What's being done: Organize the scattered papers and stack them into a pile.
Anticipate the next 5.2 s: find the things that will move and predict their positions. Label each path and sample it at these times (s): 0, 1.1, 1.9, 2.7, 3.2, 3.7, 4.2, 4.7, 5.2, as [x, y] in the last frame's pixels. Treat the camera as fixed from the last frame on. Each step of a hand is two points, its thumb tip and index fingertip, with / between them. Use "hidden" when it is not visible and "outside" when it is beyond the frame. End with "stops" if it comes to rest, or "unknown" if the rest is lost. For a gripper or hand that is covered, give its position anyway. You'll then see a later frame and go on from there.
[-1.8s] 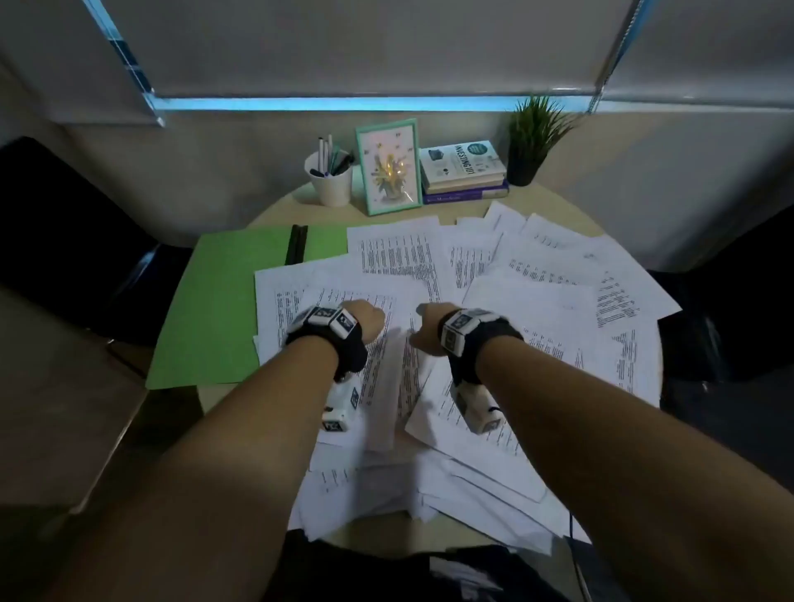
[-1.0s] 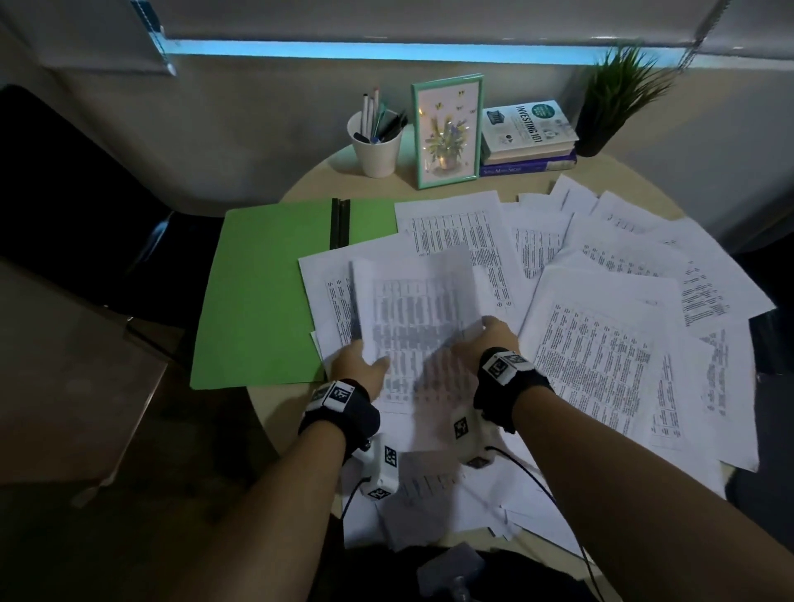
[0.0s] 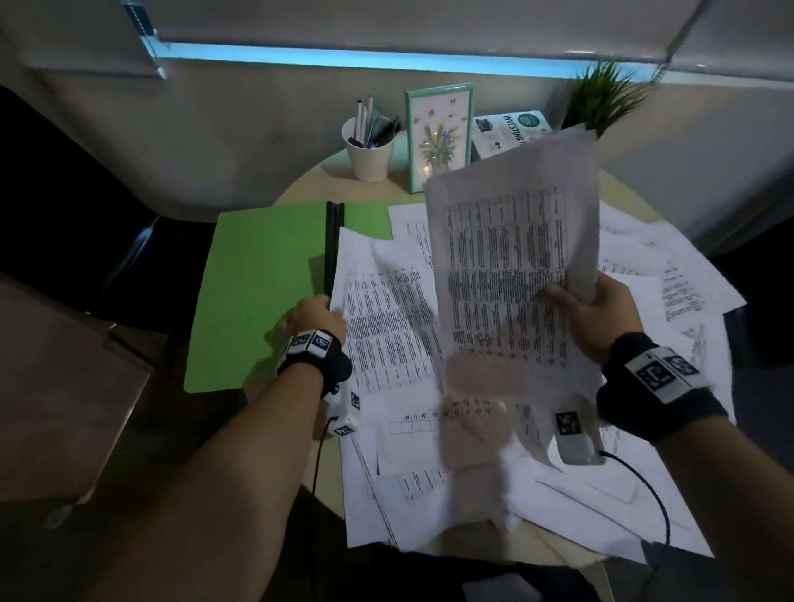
printed paper stack: [511, 267] [560, 336] [575, 283] [536, 287] [530, 322] [544, 337] [525, 337] [522, 301] [550, 347]
printed paper sheets: hidden [370, 367] [370, 367] [370, 367] [394, 362] [446, 327] [407, 261] hidden hidden
left hand: [337, 308]/[329, 311] [553, 317]/[536, 305] [526, 301]/[511, 296] [355, 416]/[308, 419] [395, 389]/[383, 396] [438, 332]/[421, 322] [384, 261]/[376, 226] [460, 277]/[449, 258] [488, 325]/[460, 306]
right hand: [553, 282]/[555, 281] [595, 339]/[596, 333] [631, 297]/[622, 283] [594, 282]/[586, 269] [587, 314]/[580, 308] [605, 324]/[597, 326] [587, 320]/[573, 316] [597, 299]/[589, 293] [617, 290]/[596, 300]

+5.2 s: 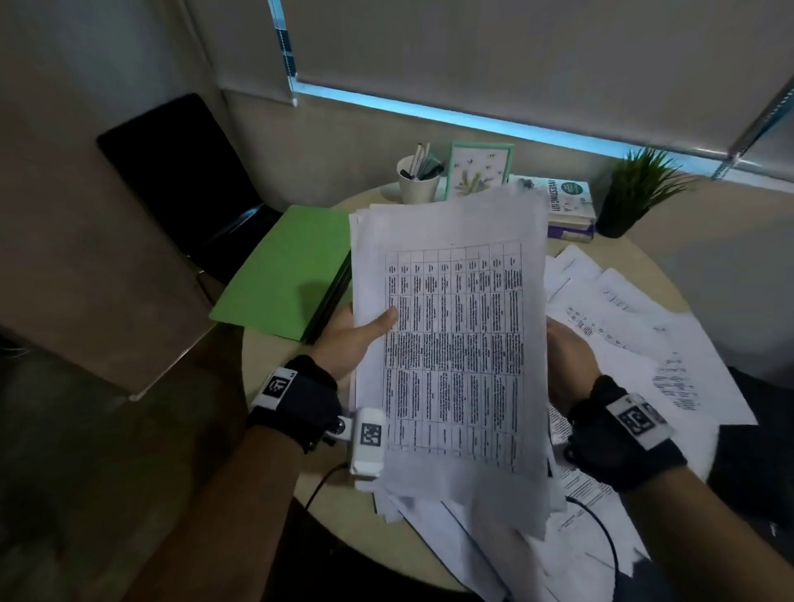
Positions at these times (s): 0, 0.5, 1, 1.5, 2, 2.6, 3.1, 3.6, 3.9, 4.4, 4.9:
printed paper stack: [452, 351] [416, 293] [309, 293] [291, 344] [297, 403] [299, 408] [310, 402] [306, 376] stops
printed paper sheet: [402, 344] [402, 344] [402, 344] [402, 344] [402, 344] [402, 344] [402, 344] [400, 321] [454, 262] [377, 318] [469, 386]
left hand: [396, 309]/[390, 294] [356, 284]/[346, 286] [285, 323]/[247, 310] [272, 403]/[260, 393] [271, 461]/[266, 470] [282, 440]/[262, 441] [309, 395]/[267, 374] [320, 427]/[294, 387] [319, 419]/[297, 391] [354, 312]/[331, 305] [437, 369]/[408, 345]
right hand: [517, 317]/[496, 319] [465, 308]/[471, 286] [402, 302]/[397, 287] [363, 354]/[370, 362] [364, 396]/[374, 393] [387, 394]/[397, 410] [463, 370]/[476, 367] [465, 359]/[472, 356] [545, 280]/[538, 266] [459, 319]/[451, 306] [580, 434]/[646, 433]

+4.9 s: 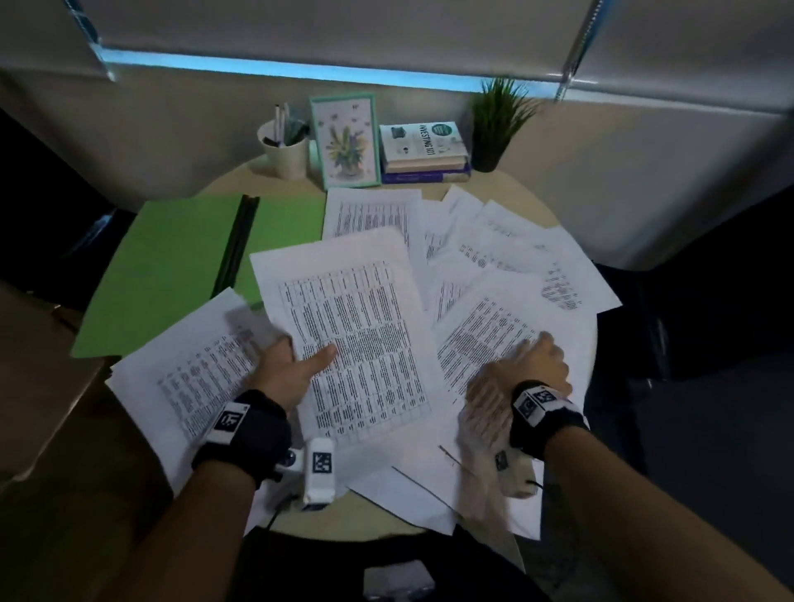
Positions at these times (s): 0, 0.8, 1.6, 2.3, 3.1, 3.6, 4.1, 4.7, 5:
printed paper sheet: [354, 345] [356, 362] [341, 376] [345, 385] [288, 324] [294, 355] hidden hidden hidden
printed paper sheets: [490, 341] [519, 327] [437, 143] [500, 92] [391, 358] [387, 417] [291, 367] [254, 312] [323, 224]
left hand: [340, 338]/[311, 322] [334, 351]/[298, 338] [317, 361]/[279, 347] [322, 374]/[287, 364] [306, 366]/[319, 381] [355, 383]/[331, 365] [242, 367]/[236, 355] [229, 332]/[213, 329] [273, 257]/[260, 253]
right hand: [490, 358]/[542, 339] [559, 316]/[562, 321] [490, 104]/[501, 75] [554, 12]/outside [433, 314]/[436, 307] [420, 368]/[412, 359] [392, 318]/[403, 323] [328, 334]/[341, 328] [383, 275]/[389, 260]

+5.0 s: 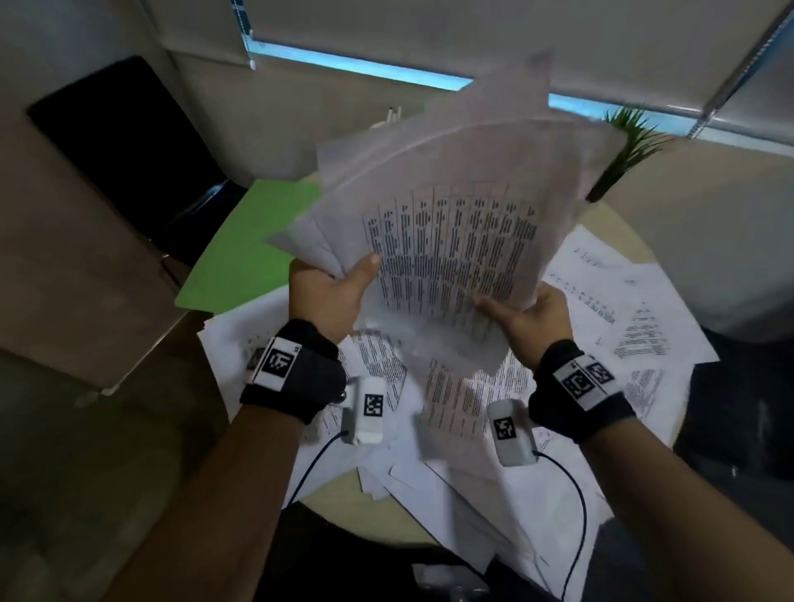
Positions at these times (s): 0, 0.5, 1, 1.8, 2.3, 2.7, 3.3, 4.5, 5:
printed paper stack: [242, 348] [242, 348] [242, 348] [242, 348] [248, 365] [251, 374] [254, 375] [275, 378] [275, 378]
printed paper sheets: [447, 242] [458, 237] [449, 249] [320, 341] [287, 387] hidden hidden hidden hidden
printed paper sheets: [490, 355] [490, 355] [490, 355] [490, 355] [490, 355] [490, 355] [490, 355] [499, 373] [518, 353]
left hand: [376, 257]/[364, 252] [385, 225]/[368, 205] [369, 257]/[364, 252] [262, 355]/[259, 342] [231, 404]/[206, 393] [233, 372]/[228, 359] [239, 363]/[197, 355] [421, 379]/[411, 382] [413, 362]/[392, 332]
right hand: [475, 296]/[484, 282] [503, 252]/[523, 236] [481, 272]/[489, 248] [392, 322]/[387, 302] [343, 349]/[345, 348] [325, 356]/[338, 327] [326, 332]/[337, 329] [528, 385]/[540, 383] [547, 378]/[582, 383]

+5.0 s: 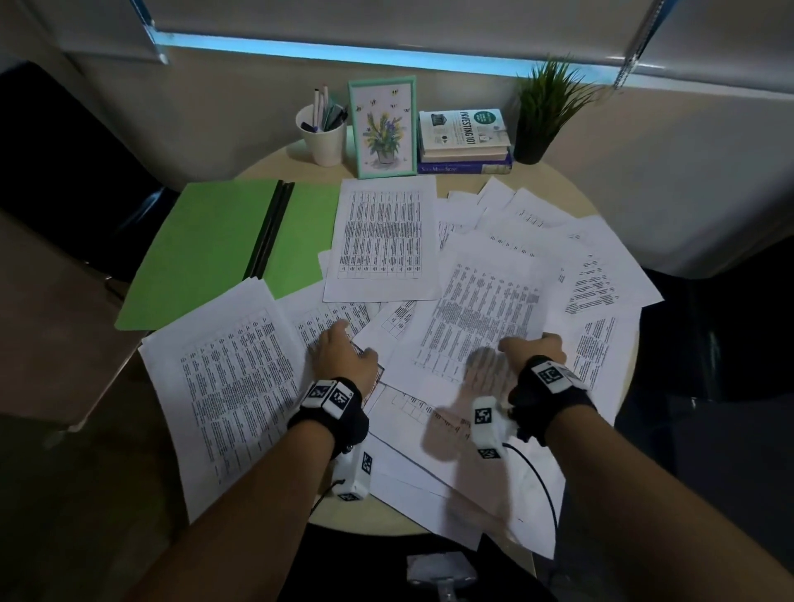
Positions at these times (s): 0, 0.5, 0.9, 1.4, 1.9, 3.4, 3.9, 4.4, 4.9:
printed paper sheets: [474, 323] [484, 323] [522, 273] [456, 325] [368, 358] [352, 366] [342, 377] hidden hidden
printed paper sheet: [383, 237] [383, 237] [383, 237] [383, 237] [383, 237] [448, 191] [386, 306] [362, 330] [327, 350]
left hand: [369, 348]/[345, 321] [413, 348]/[406, 341] [405, 344]/[400, 352] [374, 297]/[386, 310] [332, 346]/[324, 338] [310, 359]/[303, 361] [303, 349]/[300, 359] [329, 344]/[309, 342] [291, 362]/[274, 348]
right hand: [501, 343]/[537, 342] [517, 344]/[521, 340] [565, 298]/[567, 277] [510, 315]/[511, 307] [445, 322]/[452, 322] [526, 243]/[526, 221] [478, 349]/[468, 339] [461, 356]/[454, 344] [365, 337]/[373, 337]

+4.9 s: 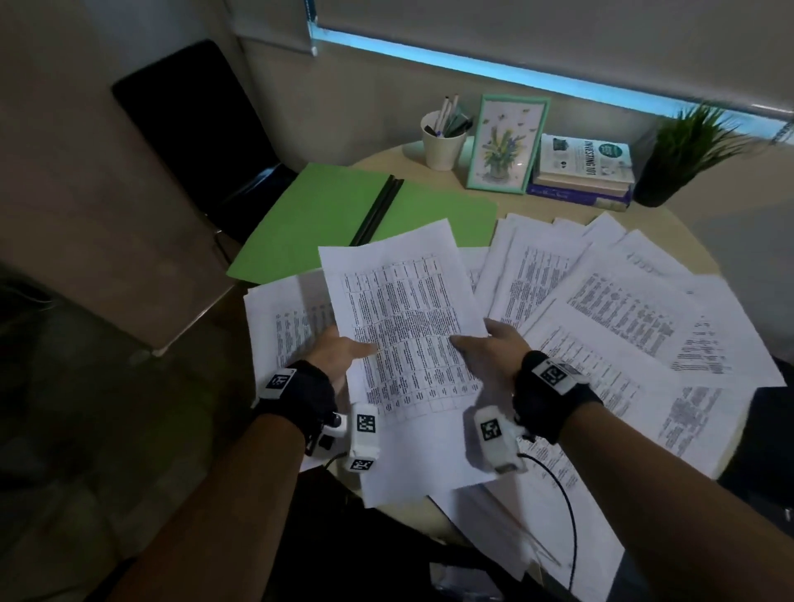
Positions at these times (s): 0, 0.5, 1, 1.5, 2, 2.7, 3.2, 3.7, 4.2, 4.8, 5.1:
printed paper stack: [288, 329] [311, 351] [324, 364] [336, 378] stops
printed paper sheet: [407, 341] [305, 339] hidden hidden hidden hidden hidden hidden hidden hidden hidden
printed paper sheets: [410, 321] [410, 321] [410, 321] [410, 321] [410, 321] [416, 341] [414, 332] [395, 284] [391, 199] [453, 113] [518, 134]
left hand: [379, 343]/[362, 326] [271, 361]/[258, 344] [285, 346]/[268, 348] [317, 329]/[285, 300] [335, 333]/[306, 304] [332, 337]/[306, 309] [331, 339]/[307, 309] [329, 339]/[307, 310] [347, 275]/[333, 247] [393, 95]/[374, 77] [433, 109]/[417, 89]
right hand: [453, 337]/[459, 340] [380, 325]/[380, 313] [367, 319]/[369, 336] [404, 316]/[385, 269] [413, 304]/[411, 287] [429, 308]/[413, 286] [419, 311]/[413, 283] [417, 237]/[410, 239] [443, 130]/[435, 137] [554, 175]/[615, 99] [586, 307]/[621, 275]

